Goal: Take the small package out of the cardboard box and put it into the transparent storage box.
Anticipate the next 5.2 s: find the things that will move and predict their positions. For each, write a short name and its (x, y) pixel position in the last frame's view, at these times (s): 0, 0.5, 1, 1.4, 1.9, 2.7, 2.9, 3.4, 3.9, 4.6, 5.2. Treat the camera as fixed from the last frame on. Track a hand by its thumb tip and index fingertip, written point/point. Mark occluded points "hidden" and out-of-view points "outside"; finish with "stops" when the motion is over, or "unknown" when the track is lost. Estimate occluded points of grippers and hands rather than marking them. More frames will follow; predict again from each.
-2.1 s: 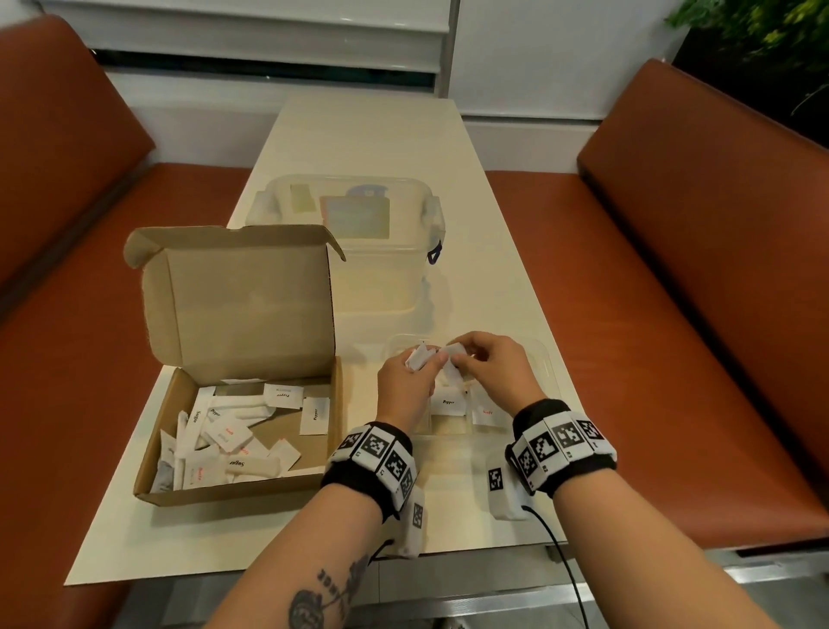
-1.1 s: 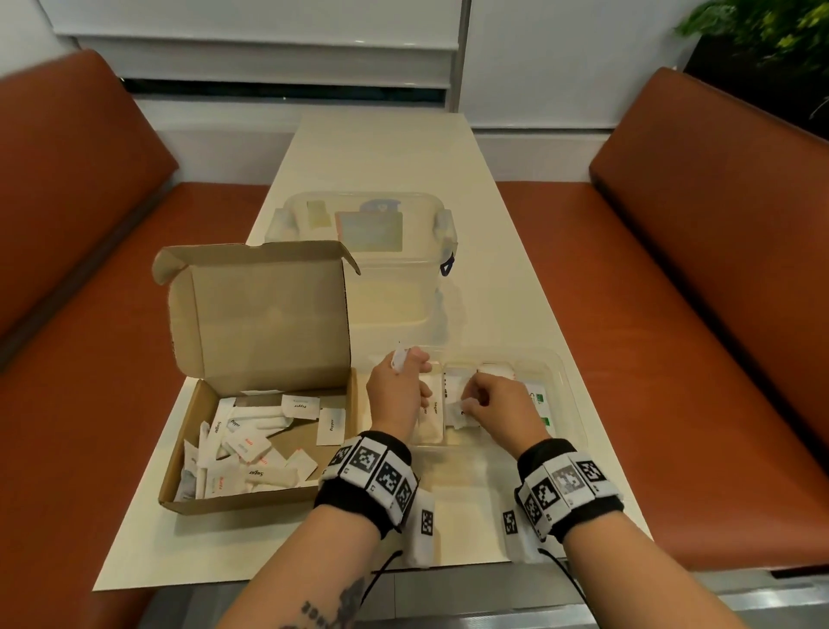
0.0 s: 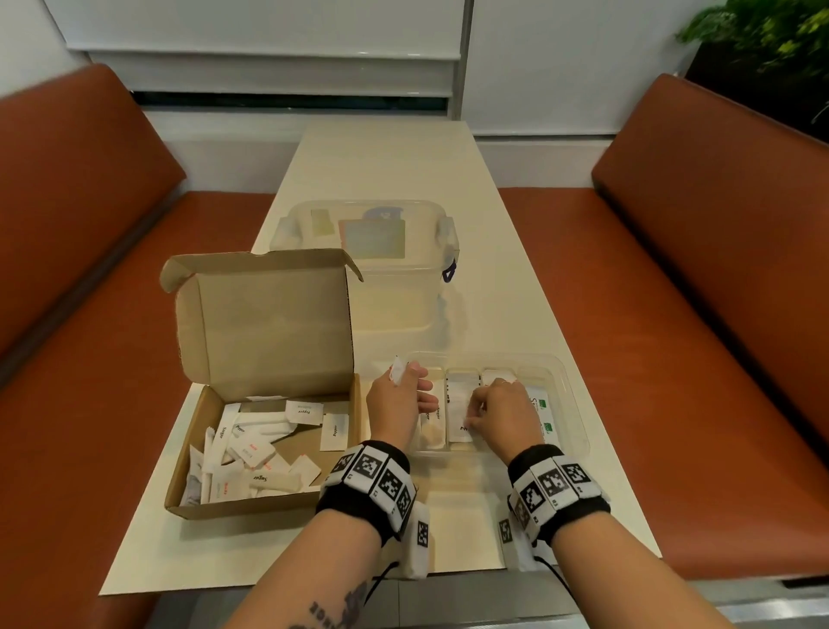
small bunch of white packets: (396, 370) (399, 369) (415, 372) (442, 385) (429, 377) (432, 384) (434, 385) (433, 386) (435, 387) (443, 395) (434, 390)
white pepper packet: hidden hidden hidden hidden (459, 396) (467, 419) (463, 420) (454, 423) (454, 421) (466, 426) (466, 426)
left hand: (413, 365)/(427, 375) (413, 367)/(429, 377) (444, 371)/(444, 375) (465, 386)/(469, 381) (447, 369)/(446, 359) (419, 365)/(426, 359) (419, 366)/(427, 359) (420, 366)/(428, 359) (420, 367)/(429, 360) (445, 368)/(444, 359) (444, 376)/(442, 372)
right hand: (465, 416)/(469, 416) (456, 417)/(466, 413) (455, 371)/(452, 375) (459, 378)/(463, 378) (464, 381)/(464, 378) (474, 407)/(470, 406) (470, 404)/(465, 404) (456, 417)/(462, 416) (457, 414)/(457, 413) (459, 377)/(451, 372) (474, 384)/(478, 381)

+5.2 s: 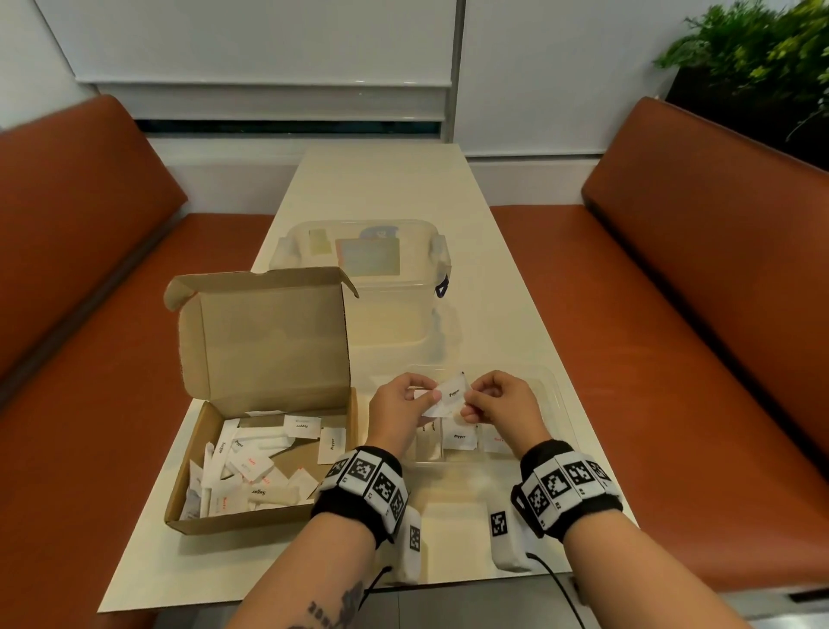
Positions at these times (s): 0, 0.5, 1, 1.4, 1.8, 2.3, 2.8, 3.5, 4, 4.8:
white pepper packet: (451, 396) (459, 432) stops
white salt packet with red print: hidden hidden hidden (442, 399) (477, 396) (495, 387) (505, 437) (501, 439) (501, 435) (493, 437)
left hand: (438, 388)/(436, 384) (428, 387)/(428, 383) (427, 387)/(428, 383) (435, 382)/(439, 380) (467, 383)/(468, 377) (481, 382)/(479, 377) (489, 419)/(496, 418) (485, 417)/(494, 416) stops
right hand: (467, 395)/(471, 392) (464, 422)/(473, 426) (455, 430)/(462, 420) (455, 394)/(459, 402) (486, 381)/(481, 381) (501, 388)/(506, 388) (515, 424)/(500, 423) (509, 421)/(500, 418) (567, 407)/(563, 377) (493, 414)/(492, 406)

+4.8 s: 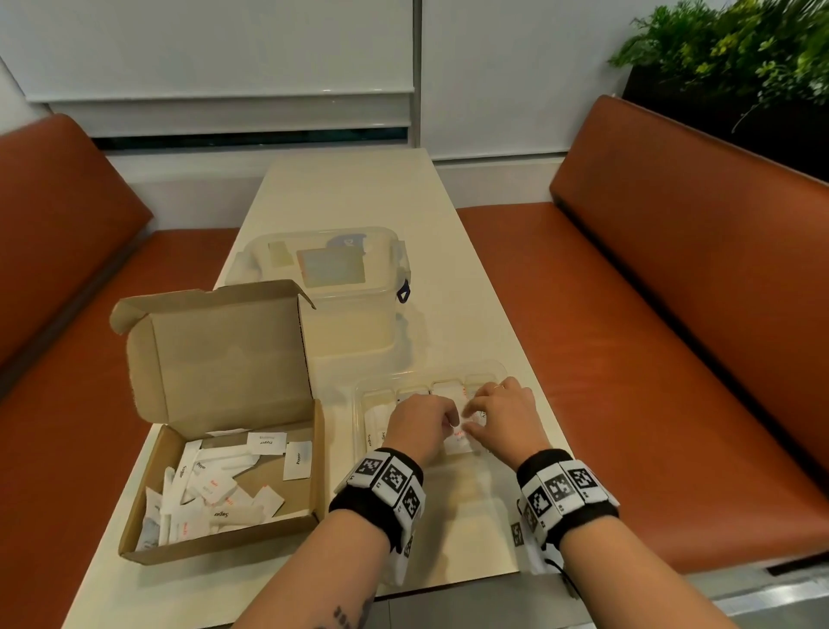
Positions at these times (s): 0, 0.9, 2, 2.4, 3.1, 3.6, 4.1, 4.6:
handful of white packets: hidden hidden hidden hidden hidden (244, 437) (255, 423) (223, 392)
left hand: (448, 418)/(457, 416) (449, 425)/(454, 423) (216, 423)/(225, 420) (135, 470)/(146, 468) (134, 462)/(145, 462) (144, 465)/(157, 467) (142, 454)/(156, 454) (218, 371)/(238, 379)
right hand: (458, 417)/(458, 408) (468, 426)/(466, 421) (266, 459)/(276, 447) (182, 512)/(233, 453) (185, 501)/(202, 487) (225, 443)/(246, 413) (236, 426)/(249, 408) (199, 399)/(214, 386)

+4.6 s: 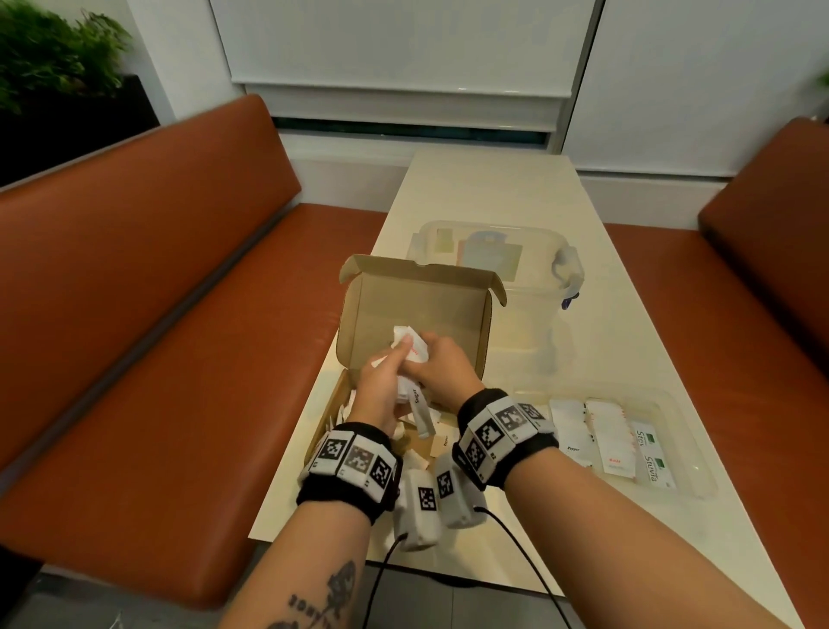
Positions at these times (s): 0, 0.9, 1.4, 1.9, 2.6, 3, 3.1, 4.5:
handful of white packets: (408, 357) (403, 376) (411, 378) (379, 382) (382, 383) (376, 380) (387, 375) (515, 361)
left hand: (410, 337)/(416, 348) (399, 370)/(404, 360) (418, 368)/(422, 366) (378, 382)/(378, 368) (380, 384)/(380, 367) (373, 380)/(373, 363) (382, 374)/(383, 358) (512, 358)/(506, 312)
right hand: (392, 358)/(401, 350) (419, 406)/(428, 375) (420, 365)/(432, 357) (406, 416)/(410, 410) (412, 424)/(419, 416) (417, 429)/(420, 429) (423, 423)/(428, 425) (543, 407)/(543, 401)

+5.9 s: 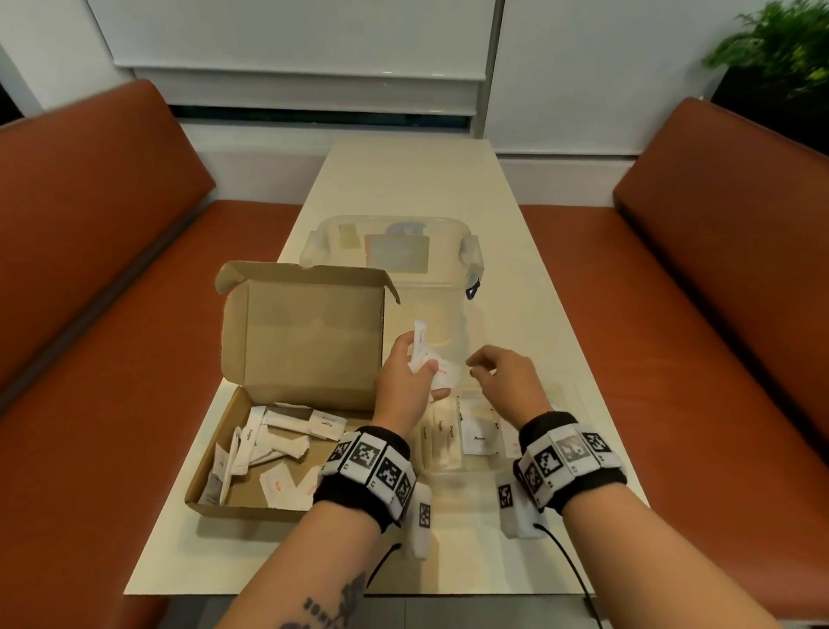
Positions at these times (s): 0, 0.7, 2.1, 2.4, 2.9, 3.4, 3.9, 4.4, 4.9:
handful of white packets: (434, 366) (481, 388) (470, 395) (468, 399) (472, 402) (476, 406) (467, 407) (480, 417) (473, 416)
white salt packet with red print: hidden (510, 392) (525, 439) (518, 443) stops
white salt packet with red print: hidden hidden hidden hidden hidden hidden (501, 413) (515, 387) (508, 397)
left hand: (430, 359)/(421, 331) (490, 397)/(485, 371) (479, 402)/(470, 383) (476, 402)/(468, 382) (479, 404)/(471, 385) (489, 411)/(478, 390) (469, 399)/(459, 367) (493, 406)/(493, 410) (487, 402)/(488, 395)
right hand: (479, 366)/(468, 363) (518, 381)/(521, 384) (530, 407)/(522, 408) (521, 428)/(512, 432) (521, 446)/(517, 433) (510, 401)/(508, 404) (517, 402)/(515, 405) (504, 390)/(508, 383) (514, 384)/(504, 385)

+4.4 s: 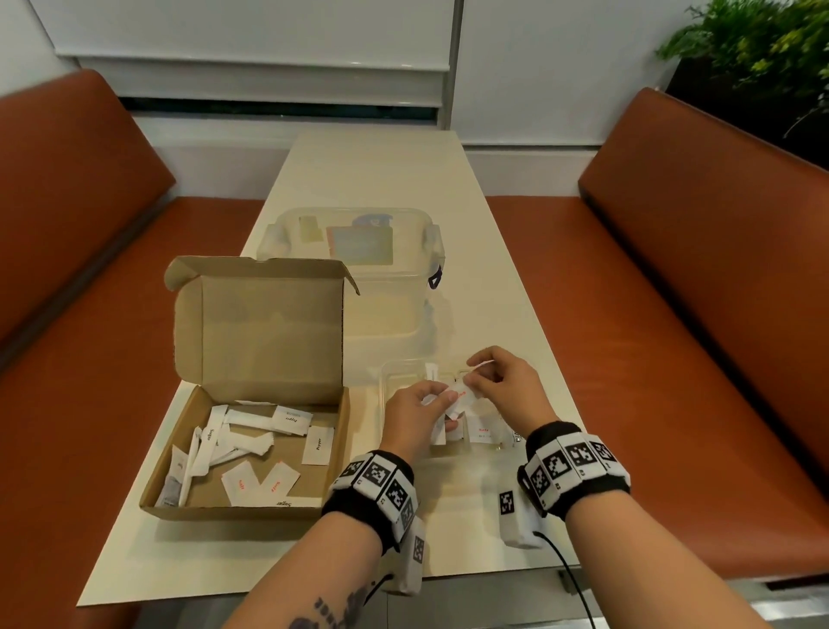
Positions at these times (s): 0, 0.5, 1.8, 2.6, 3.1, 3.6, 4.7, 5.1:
handful of white packets: (443, 403) (437, 403) (440, 395) (436, 388) (429, 397) (433, 398) (421, 401) (419, 396)
white salt packet with red print: (474, 372) (467, 382) (481, 431) (484, 432) hidden hidden hidden hidden
white salt packet with red print: hidden hidden hidden (456, 389) (485, 434) stops
left hand: (455, 392)/(455, 396) (449, 389)/(450, 382) (445, 389)/(433, 356) (448, 391)/(430, 365) (428, 379)/(426, 365) (436, 381)/(430, 364) (430, 362)/(430, 369) (433, 358)/(432, 365)
right hand: (465, 376)/(469, 369) (474, 370)/(465, 371) (482, 419)/(490, 418) (462, 386)/(460, 382) (487, 422)/(485, 426) (487, 434)/(497, 427) (457, 397)/(464, 385) (455, 403)/(461, 398)

